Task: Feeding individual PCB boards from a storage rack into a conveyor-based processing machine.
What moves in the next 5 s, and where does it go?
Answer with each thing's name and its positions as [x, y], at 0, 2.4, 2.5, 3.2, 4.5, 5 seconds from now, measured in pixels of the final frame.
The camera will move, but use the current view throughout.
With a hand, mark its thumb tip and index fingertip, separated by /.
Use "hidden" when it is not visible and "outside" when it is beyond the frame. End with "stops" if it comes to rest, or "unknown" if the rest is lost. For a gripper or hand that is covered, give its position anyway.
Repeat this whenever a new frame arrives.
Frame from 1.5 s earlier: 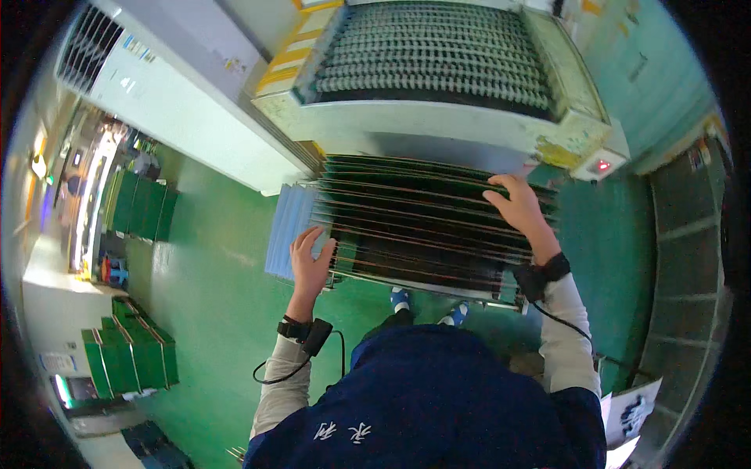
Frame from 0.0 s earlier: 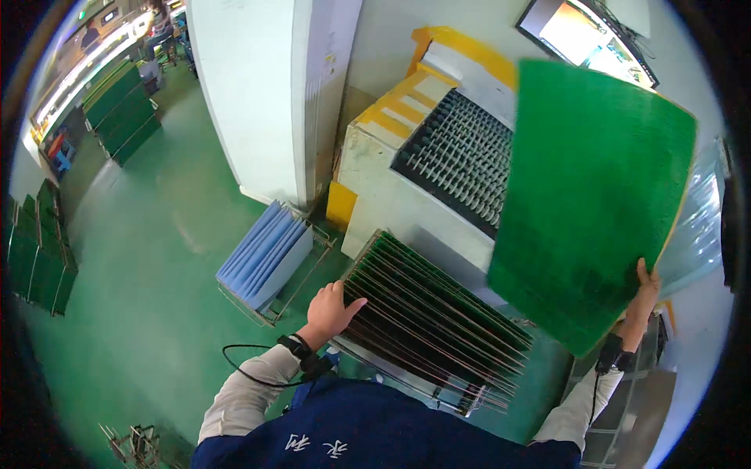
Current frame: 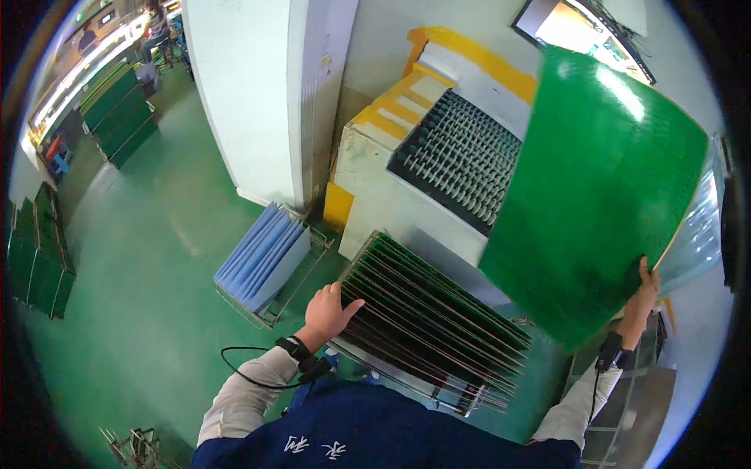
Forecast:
large green circuit board: [593, 193] [513, 151] stops
large green circuit board: hidden hidden hidden [442, 283] [543, 189] [481, 218]
left hand: [361, 302]/[338, 287] [337, 298]/[317, 273] [335, 298]/[316, 273] [346, 299]/[321, 277] [349, 299]/[325, 279] [350, 301]/[327, 279]
right hand: [642, 259]/[639, 253] [468, 208]/[472, 202] [462, 215]/[465, 209] [444, 283]/[451, 282] [557, 266]/[556, 266] [479, 267]/[475, 270]

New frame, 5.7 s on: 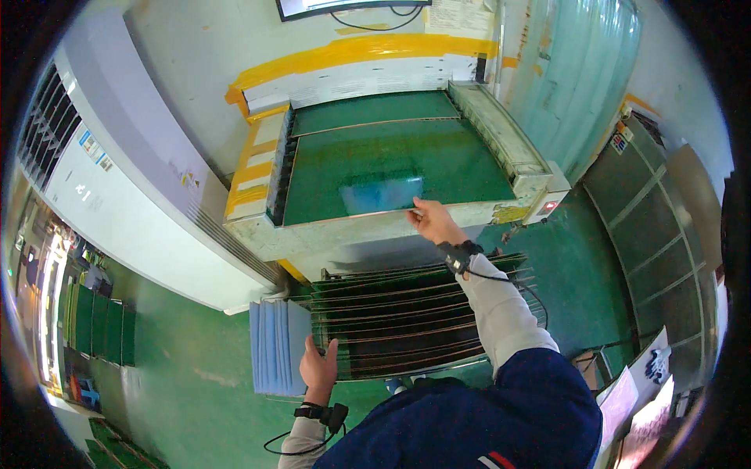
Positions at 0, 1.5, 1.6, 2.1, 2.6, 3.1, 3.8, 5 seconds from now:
large green circuit board: [385, 166] [413, 157] stops
left hand: [335, 343]/[311, 337] [340, 342]/[315, 324] [370, 336]/[348, 313] [428, 326]/[413, 296] [421, 323]/[407, 295] stops
right hand: [414, 197]/[415, 202] [471, 222]/[467, 232] [505, 217]/[499, 224] [539, 229]/[535, 233] [532, 225]/[532, 227] stops

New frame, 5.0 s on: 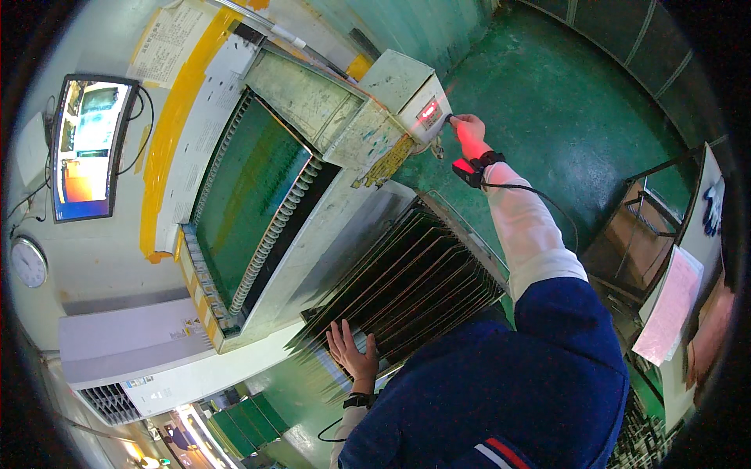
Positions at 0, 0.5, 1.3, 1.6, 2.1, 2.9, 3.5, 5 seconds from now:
small black control knob: [449, 118] [451, 118] [450, 118] [450, 118] [450, 118] [450, 118] [450, 118] [457, 136]
right hand: [449, 116]/[453, 118] [450, 117]/[453, 118] [451, 117]/[455, 117] [451, 117]/[454, 117] [450, 117]/[454, 117] [449, 118]/[453, 119] [450, 117]/[453, 118] [407, 247]/[418, 217]

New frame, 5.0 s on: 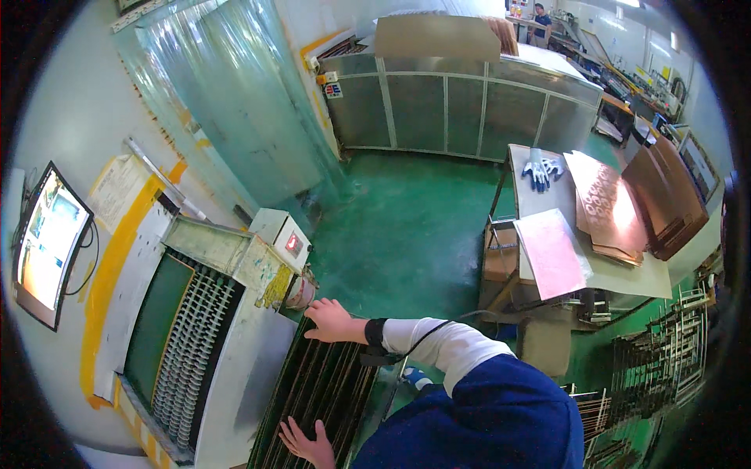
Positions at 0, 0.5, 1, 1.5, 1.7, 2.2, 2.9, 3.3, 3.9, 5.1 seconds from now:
large green circuit board: hidden hidden [278, 391] [278, 391] [274, 389] [244, 406] [128, 324] [183, 389] [180, 378] [161, 382]
left hand: [319, 422]/[288, 420] outside outside stops
right hand: [308, 338]/[308, 316] [278, 398]/[272, 375] [272, 404]/[263, 377] [268, 394]/[267, 371] [277, 382]/[277, 372] [244, 384]/[238, 372] [192, 291]/[186, 277] [223, 363]/[225, 361] [222, 378]/[229, 383] [202, 382]/[196, 369]

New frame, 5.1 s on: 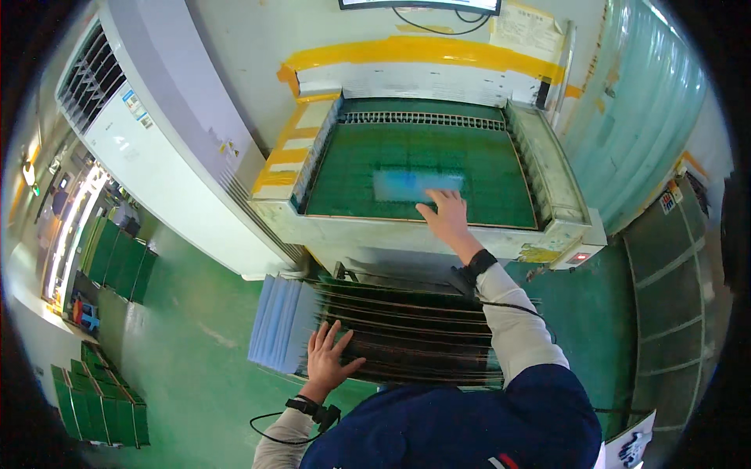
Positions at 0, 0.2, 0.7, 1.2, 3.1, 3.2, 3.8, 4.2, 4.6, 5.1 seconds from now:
large green circuit board: [419, 170] [419, 165] [430, 140] stops
left hand: [362, 360]/[351, 332] [362, 360]/[351, 332] [362, 360]/[350, 331] [361, 360]/[350, 332] [356, 362]/[349, 336] [357, 362]/[349, 336] [361, 360]/[351, 333] [358, 356]/[346, 327] [344, 348]/[336, 323] [348, 351]/[342, 327]
right hand: [419, 207]/[428, 194] [421, 211]/[432, 187] [422, 203]/[432, 181] [421, 217]/[433, 197] [438, 299]/[450, 299] [437, 299]/[450, 299] [440, 295]/[455, 295] [437, 300]/[451, 298] [427, 297]/[440, 297] [428, 296]/[439, 295]

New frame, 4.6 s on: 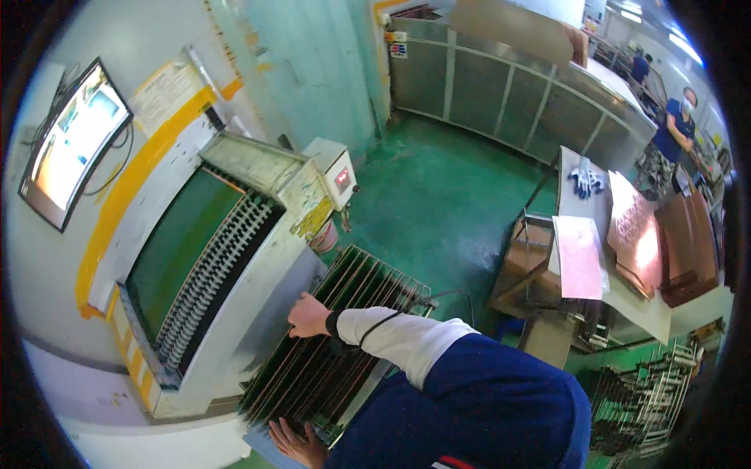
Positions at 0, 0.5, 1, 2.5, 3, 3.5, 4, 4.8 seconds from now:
large green circuit board: hidden hidden hidden [287, 338] [280, 334] [277, 331] [160, 268] [208, 297]
left hand: [304, 424]/[278, 418] [304, 423]/[279, 417] [306, 417]/[275, 408] [307, 410]/[278, 405] stops
right hand: [294, 336]/[302, 325] [292, 335]/[300, 325] [295, 335]/[303, 325] [288, 335]/[304, 317] [284, 328]/[291, 309] [290, 324]/[290, 312] [212, 200]/[208, 194] [243, 297]/[245, 297]

